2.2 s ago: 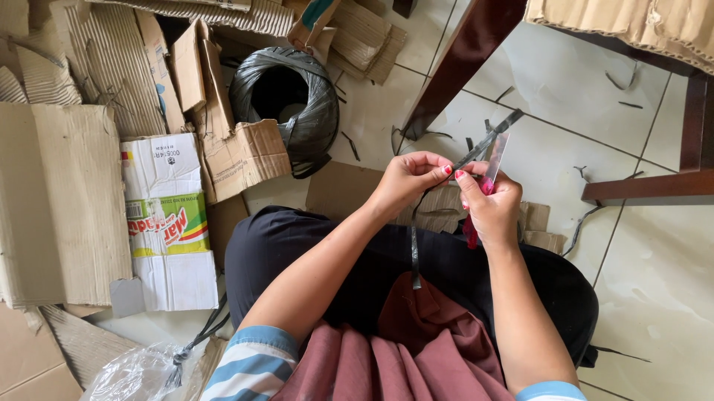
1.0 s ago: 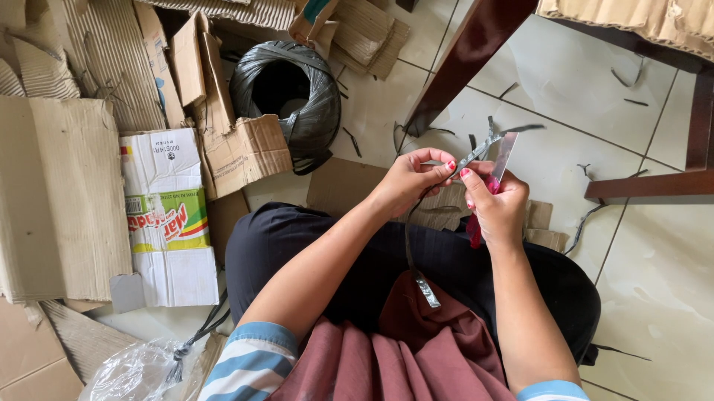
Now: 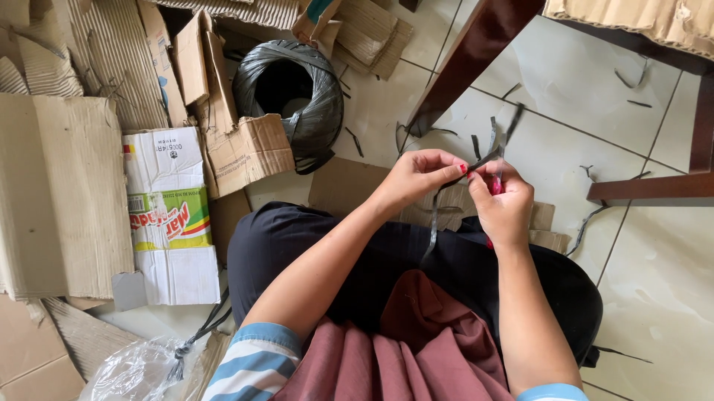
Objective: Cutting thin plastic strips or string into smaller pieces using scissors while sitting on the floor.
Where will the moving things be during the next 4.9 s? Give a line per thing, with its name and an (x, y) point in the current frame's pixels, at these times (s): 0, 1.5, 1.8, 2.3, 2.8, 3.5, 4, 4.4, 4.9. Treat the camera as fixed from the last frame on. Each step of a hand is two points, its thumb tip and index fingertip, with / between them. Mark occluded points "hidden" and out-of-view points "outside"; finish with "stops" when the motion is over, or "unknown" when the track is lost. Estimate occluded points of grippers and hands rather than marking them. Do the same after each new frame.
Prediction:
left hand: (467, 177)/(466, 163) (464, 182)/(461, 177) (465, 183)/(462, 175) (460, 169)/(463, 165) (464, 173)/(466, 165) (465, 172)/(470, 172) (463, 177)/(468, 173) (459, 173)/(465, 170) (461, 173)/(463, 169)

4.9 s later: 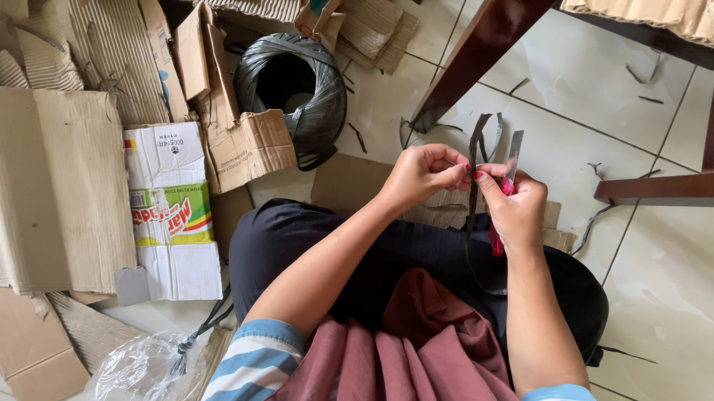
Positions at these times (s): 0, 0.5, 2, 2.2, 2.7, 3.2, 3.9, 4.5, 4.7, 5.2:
pink utility knife: (507, 187) (498, 190) (499, 186) (500, 186) (504, 177) (529, 159) (600, 213) (521, 200) (517, 173) (495, 194)
black plastic strip: (473, 176) (469, 176) (465, 175) (466, 177) (460, 168) (392, 167) (387, 185) (411, 159) (451, 188) (465, 182)
left hand: (466, 170)/(469, 166) (466, 175)/(467, 173) (465, 171)/(462, 169) (464, 179)/(460, 173) (457, 150)/(457, 150) (381, 139)/(380, 133) (331, 147)/(323, 142) (408, 170)/(405, 162) (441, 191)/(436, 180) (464, 185)/(460, 179)
right hand: (481, 173)/(482, 168) (477, 173)/(475, 168) (475, 176)/(477, 173) (473, 177)/(476, 173) (480, 169)/(480, 166) (517, 164)/(519, 163) (580, 213)/(585, 211) (517, 205)/(518, 205) (496, 169)/(499, 164) (476, 179)/(471, 175)

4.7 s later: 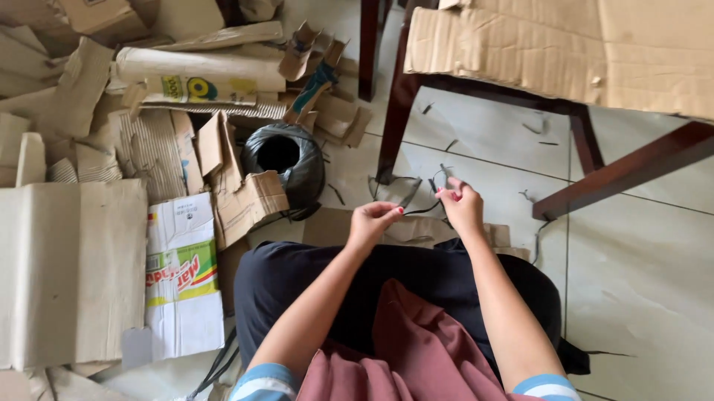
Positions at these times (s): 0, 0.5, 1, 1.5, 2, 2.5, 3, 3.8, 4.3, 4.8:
pink utility knife: (456, 194) (442, 208) (438, 213) (445, 208) (444, 202) (435, 195) (392, 111) (330, 98) (413, 213) (394, 177)
black plastic strip: (411, 211) (418, 201) (413, 201) (417, 198) (412, 191) (400, 184) (358, 187) (371, 212) (335, 160) (336, 154)
left hand: (402, 211)/(398, 205) (417, 203)/(414, 201) (416, 196)/(414, 195) (418, 201)/(415, 199) (412, 191)/(410, 189) (397, 178)/(397, 177) (367, 180)/(371, 194) (388, 252)/(386, 248) (316, 153)/(332, 155) (325, 147)/(342, 136)
right hand: (441, 192)/(443, 190) (425, 197)/(422, 197) (416, 205)/(415, 207) (422, 197)/(425, 195) (420, 190)/(420, 188) (406, 187)/(410, 186) (368, 101)/(372, 107) (321, 99)/(324, 105) (400, 215)/(407, 218) (365, 167)/(363, 168)

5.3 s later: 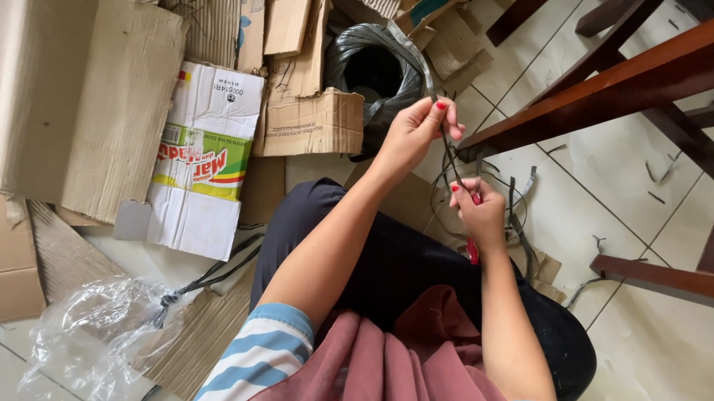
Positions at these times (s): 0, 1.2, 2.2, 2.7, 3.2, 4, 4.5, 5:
pink utility knife: (475, 204) (478, 210) hidden hidden (470, 227) (470, 227) (470, 227) (491, 220)
black plastic strip: (444, 134) (429, 102) (400, 67) (395, 63) (411, 98) (425, 109) (471, 147) (421, 156)
curled corrugated cardboard piece: (450, 45) (450, 45) (451, 49) (461, 56) (482, 81) (531, 125) (509, 164) (471, 112)
left hand: (451, 99)/(465, 116) (429, 98)/(450, 108) (400, 82)/(421, 89) (397, 76)/(418, 82) (428, 107)/(431, 96) (457, 120)/(445, 93) (454, 157)/(454, 145) (449, 135)/(436, 124)
right hand: (456, 184)/(455, 186) (470, 211)/(491, 200) (435, 98)/(442, 82) (468, 76)/(469, 74) (500, 113)/(507, 103) (607, 103)/(606, 101) (546, 213)/(548, 208) (476, 236)/(481, 239)

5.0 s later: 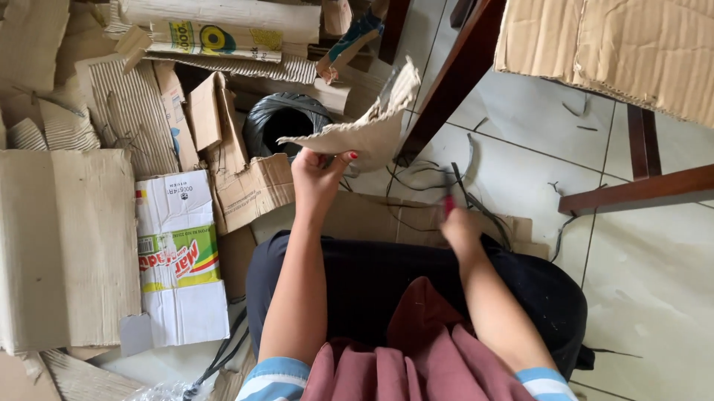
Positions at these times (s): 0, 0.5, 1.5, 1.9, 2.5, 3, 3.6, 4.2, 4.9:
pink utility knife: (448, 205) (458, 215) (502, 214) stops
black plastic strip: (340, 180) (344, 178) (357, 199) (363, 208) (371, 197) (364, 135) (364, 124) (369, 120) (394, 147)
curled corrugated cardboard piece: (363, 131) (350, 125) (414, 164) (412, 149) (394, 139) (459, 121) (439, 89) (452, 111) (454, 160)
bunch of loose black plastic strips: (461, 187) (475, 181) (542, 184) stops
left hand: (354, 155)/(341, 151) (343, 153)/(328, 150) (380, 168)/(372, 171) (372, 153)/(371, 164) (366, 150)/(369, 164) (376, 137)/(366, 127) (348, 125)/(358, 122) (349, 116)/(359, 115) (392, 152)/(382, 134)
right hand: (444, 223)/(451, 224) (455, 230)/(456, 227) (447, 213)/(456, 194) (439, 187)/(440, 193) (526, 144)/(552, 142) (448, 153)/(454, 147) (405, 119)/(451, 111) (419, 132)/(457, 118) (429, 175)/(504, 153)

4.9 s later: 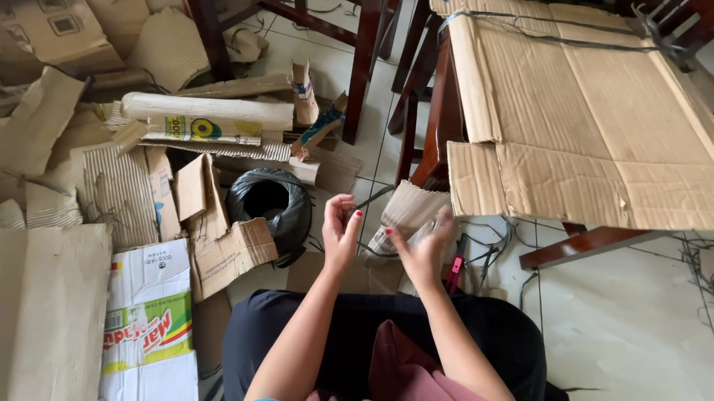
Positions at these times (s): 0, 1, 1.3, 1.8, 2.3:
black plastic strip: (359, 207) (389, 260) (414, 267) (414, 310) (417, 255)
left hand: (358, 212)/(349, 198) (362, 237)/(367, 233) (412, 277)/(409, 264) (418, 273)/(423, 266) (384, 233)/(394, 236)
right hand: (390, 229)/(446, 208) (457, 272)/(452, 264) (421, 259)/(414, 260) (446, 262)/(435, 280) (445, 272)/(443, 266)

